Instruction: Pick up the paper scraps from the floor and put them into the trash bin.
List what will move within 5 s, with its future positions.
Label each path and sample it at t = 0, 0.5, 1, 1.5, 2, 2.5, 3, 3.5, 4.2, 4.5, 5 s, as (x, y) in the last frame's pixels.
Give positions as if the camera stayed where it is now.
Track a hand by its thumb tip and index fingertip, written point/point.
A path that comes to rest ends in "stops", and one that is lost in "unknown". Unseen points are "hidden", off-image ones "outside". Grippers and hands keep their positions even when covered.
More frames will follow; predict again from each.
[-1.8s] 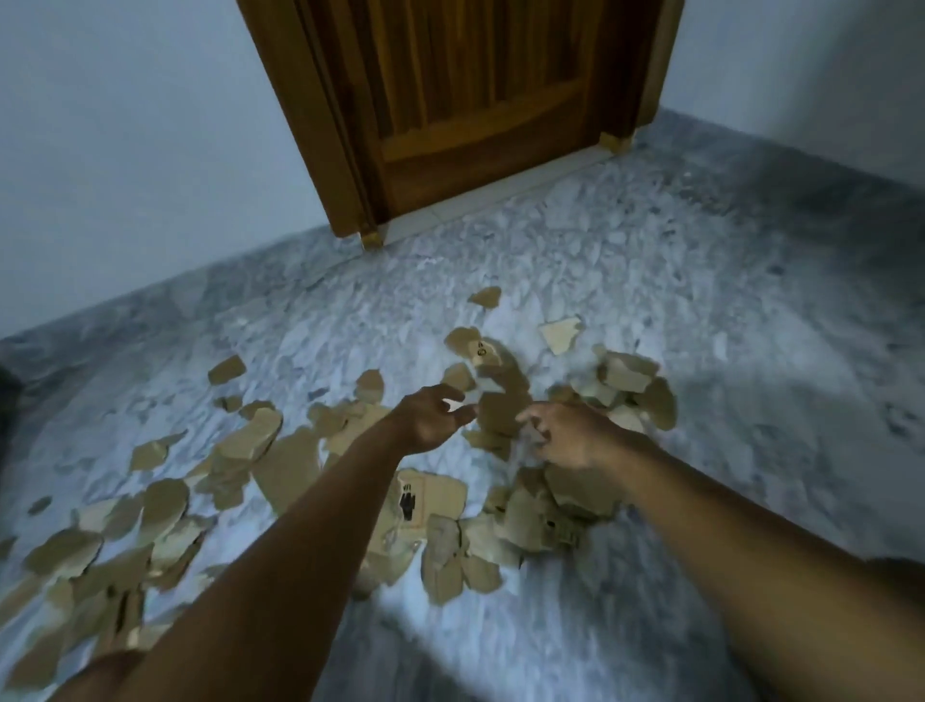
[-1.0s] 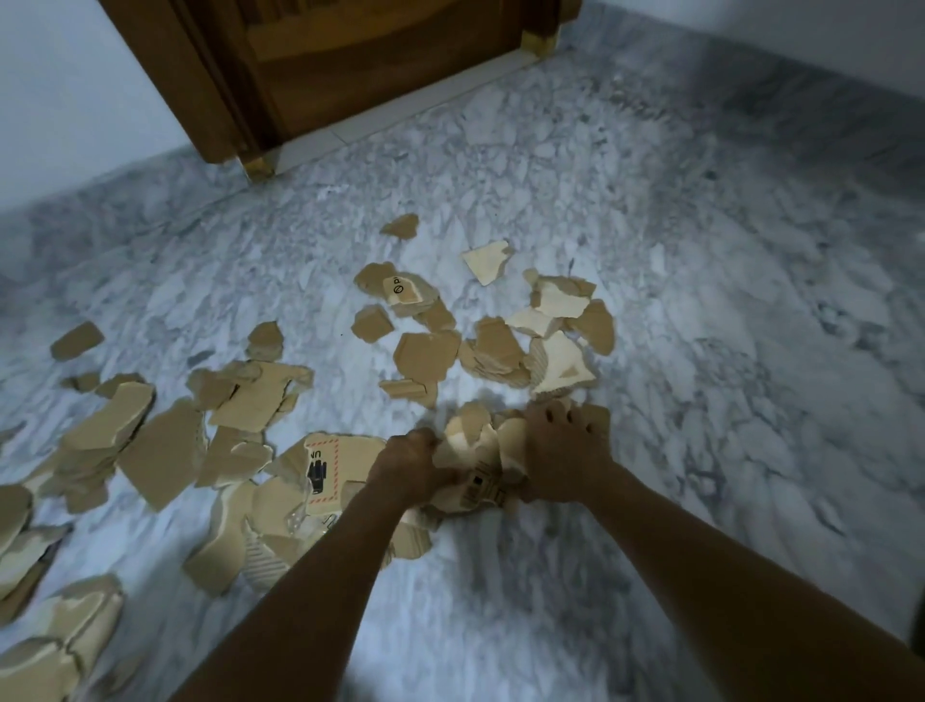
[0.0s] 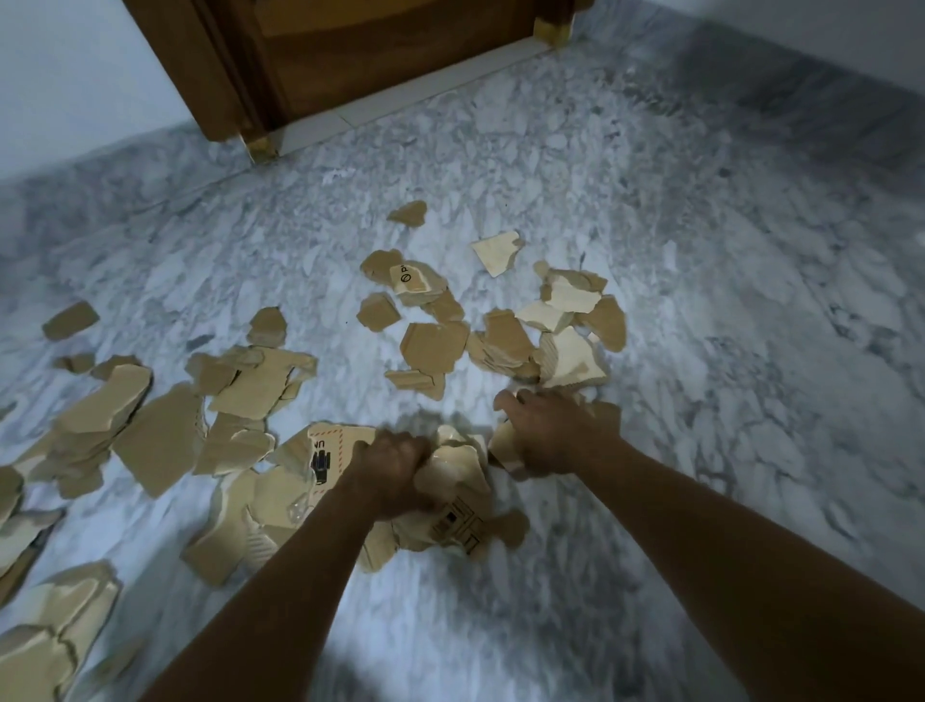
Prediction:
bunch of cardboard scraps with black print: (448, 495) (462, 446) (535, 483) (470, 429) (535, 565) (528, 559) (465, 471) (269, 496) (377, 518) (387, 495) (472, 401)
bunch of brown cardboard scraps: (513, 441) (582, 422) (583, 429) (598, 413) (581, 444) (616, 436) (610, 434) (380, 534) (506, 453) (545, 436) (574, 382)
left hand: (438, 502)/(425, 461) (458, 457)/(450, 441) (526, 482)/(513, 438) (467, 441)/(467, 398) (523, 565)/(519, 504) (518, 556)/(512, 511) (457, 480)/(454, 436) (262, 506)/(265, 481) (379, 510)/(380, 476) (387, 492)/(394, 459) (461, 413)/(446, 370)
right hand: (522, 466)/(510, 416) (592, 412)/(598, 398) (572, 438)/(592, 420) (601, 421)/(606, 408) (577, 459)/(578, 447) (595, 437)/(622, 419) (594, 435)/(620, 411) (374, 564)/(386, 519) (491, 447)/(516, 444) (521, 448)/(540, 421) (546, 386)/(581, 347)

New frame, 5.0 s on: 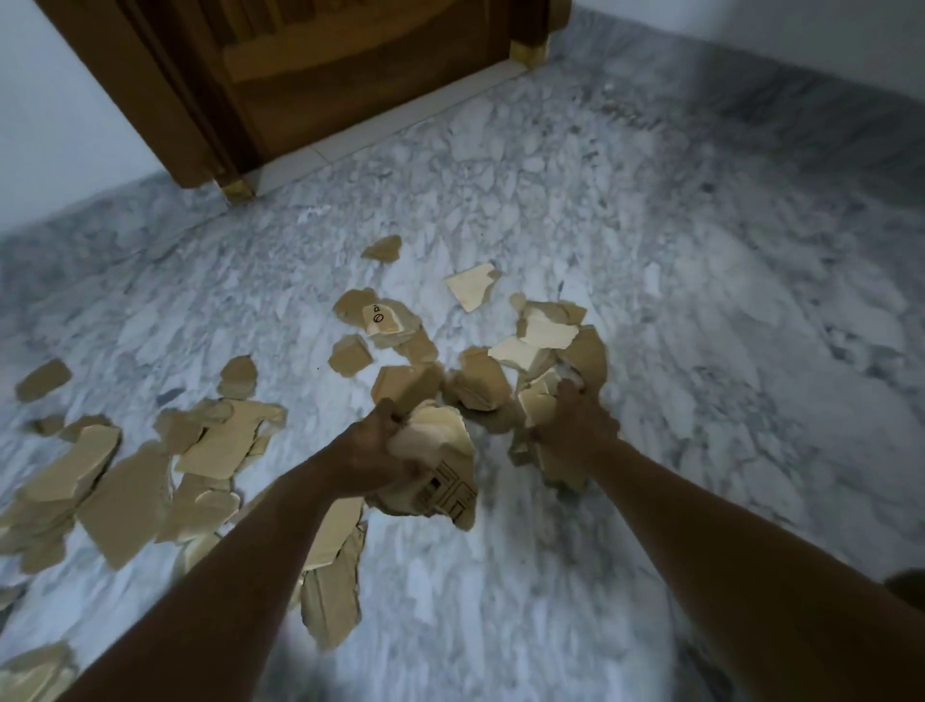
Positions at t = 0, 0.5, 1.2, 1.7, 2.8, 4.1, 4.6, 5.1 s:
bunch of cardboard scraps with black print: (431, 463) (483, 410) (491, 390) (481, 357) (593, 372) (490, 320) (488, 310) (493, 318)
bunch of brown cardboard scraps: (549, 427) (572, 441) (613, 366) (608, 375) (673, 383) (602, 339) (576, 348) (608, 370)
left hand: (425, 470)/(411, 422) (478, 403)/(470, 387) (490, 386)/(495, 363) (482, 354)/(475, 347) (591, 377)/(583, 338) (488, 322)/(480, 283) (485, 312)/(476, 285) (494, 323)/(484, 315)
right hand: (521, 430)/(559, 385) (577, 445)/(576, 422) (581, 361)/(619, 351) (583, 376)/(603, 342) (665, 384)/(682, 381) (581, 326)/(621, 318) (552, 349)/(577, 328) (585, 378)/(597, 359)

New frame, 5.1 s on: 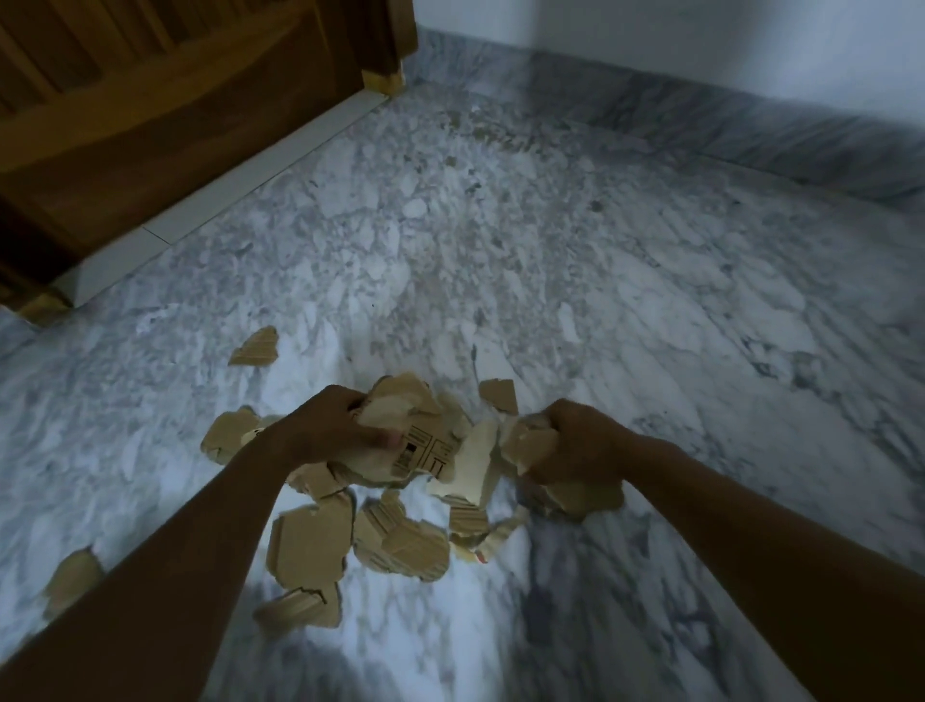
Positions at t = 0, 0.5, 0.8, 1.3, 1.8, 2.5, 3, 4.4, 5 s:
bunch of cardboard scraps with black print: (400, 431) (476, 490) (440, 470) (403, 459) (389, 463) (395, 432) (365, 451) hidden hidden
bunch of brown cardboard scraps: (546, 460) (552, 480) (570, 418) (493, 417) (533, 477) (540, 479) (469, 486) hidden hidden
left hand: (403, 443)/(390, 425) (477, 504)/(462, 463) (446, 482)/(442, 454) (408, 471)/(396, 427) (390, 476)/(382, 449) (396, 446)/(394, 422) (363, 463)/(360, 439) unknown
right hand: (524, 481)/(532, 444) (544, 494)/(551, 447) (547, 419)/(571, 384) (479, 422)/(497, 386) (520, 500)/(507, 437) (500, 470)/(552, 438) (439, 491)/(475, 458) unknown

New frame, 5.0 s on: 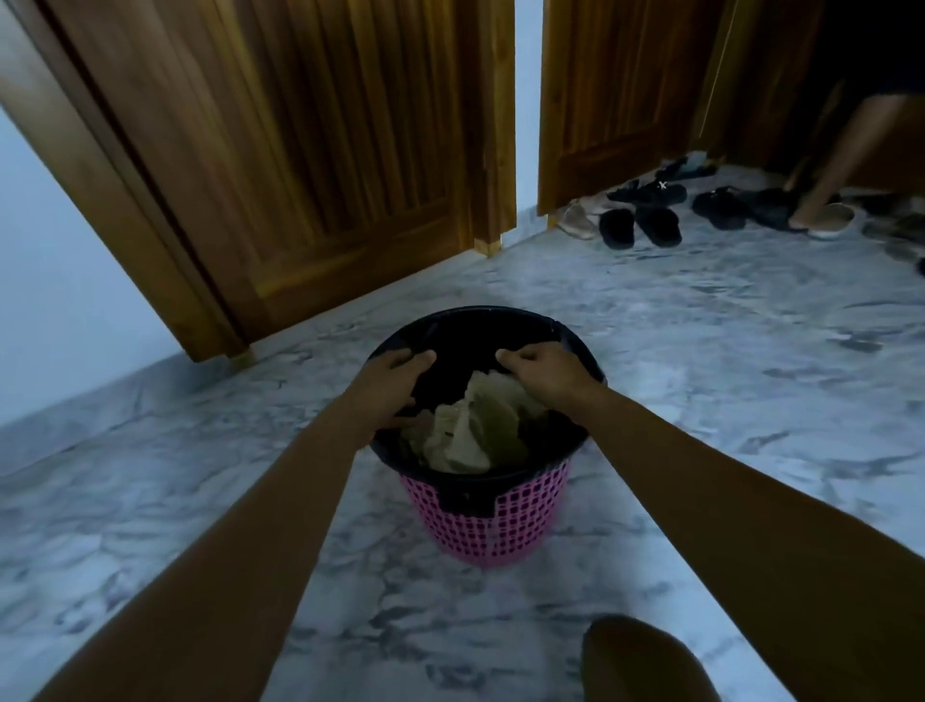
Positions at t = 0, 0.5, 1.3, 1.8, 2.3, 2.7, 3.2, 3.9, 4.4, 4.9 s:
left hand: (434, 353)/(421, 356) (101, 453)/(107, 442) outside outside outside outside outside unknown
right hand: (498, 348)/(505, 373) (170, 450)/(193, 460) outside outside outside outside outside outside outside outside

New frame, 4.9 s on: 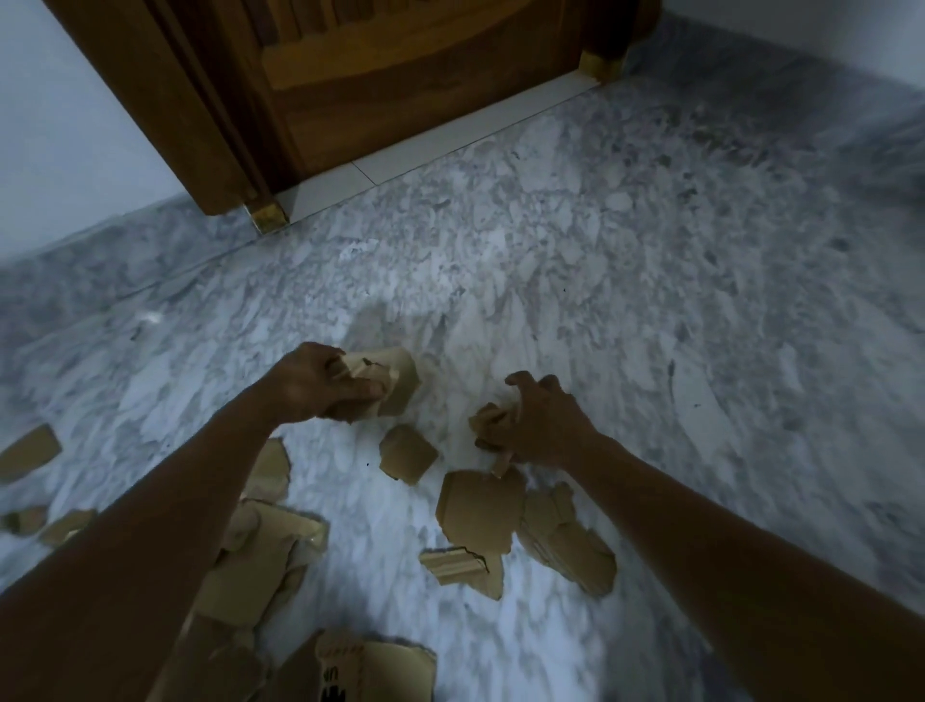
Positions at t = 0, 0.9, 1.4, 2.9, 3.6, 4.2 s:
bunch of cardboard scraps with a circle symbol: (373, 384) (461, 477) (473, 454) (244, 548) (109, 596) (42, 466)
bunch of plain cardboard scraps: (494, 431) (570, 466) (569, 518) (472, 495) (224, 494) (190, 467)
left hand: (385, 393)/(359, 386) (470, 517)/(437, 469) (472, 467)/(447, 437) (246, 566)/(239, 533) (81, 615)/(61, 611) (42, 472)/(15, 471)
right hand: (482, 433)/(509, 383) (568, 490)/(593, 485) (566, 488)/(573, 460) (461, 515)/(486, 476) (243, 496)/(251, 452) (211, 484)/(216, 439)

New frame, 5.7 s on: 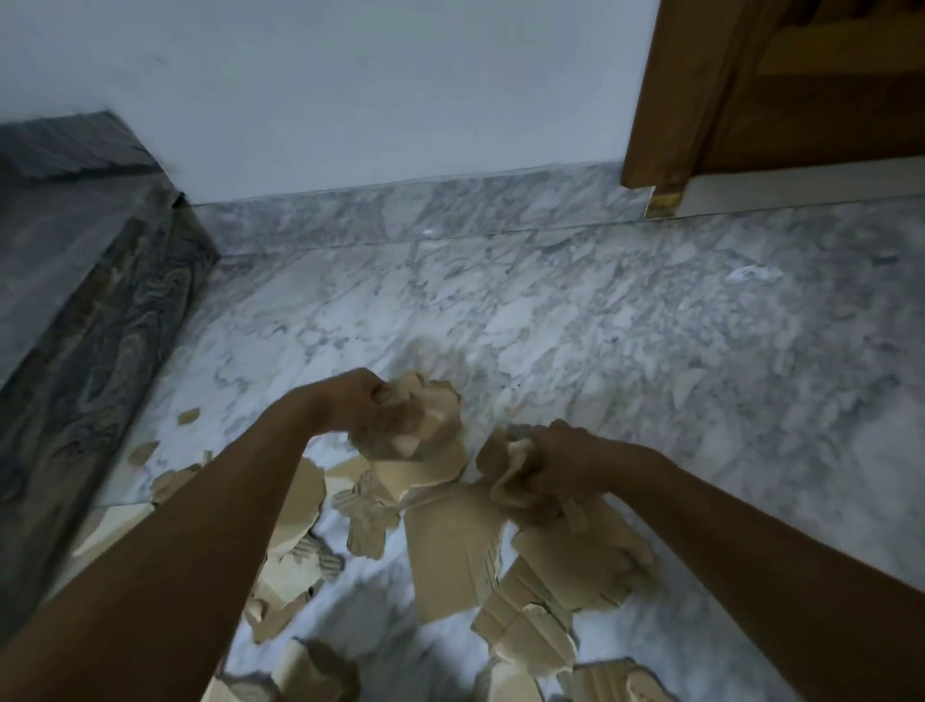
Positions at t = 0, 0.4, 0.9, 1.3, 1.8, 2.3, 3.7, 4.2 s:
bunch of cardboard scraps with a circle symbol: (410, 417) (430, 460) (412, 400) (451, 402) (455, 416) (482, 436) (674, 586) outside
bunch of plain cardboard scraps: (517, 469) (497, 492) (568, 447) (544, 488) (584, 531) (573, 528) outside hidden
left hand: (416, 419)/(393, 421) (420, 486)/(404, 465) (415, 409)/(391, 366) (451, 425)/(435, 395) (463, 444)/(435, 415) (490, 471)/(463, 430) (695, 622)/(672, 527) outside
right hand: (518, 491)/(527, 443) (516, 499)/(516, 482) (570, 461)/(571, 449) (551, 502)/(551, 469) (607, 534)/(622, 516) (590, 538)/(610, 486) outside unknown

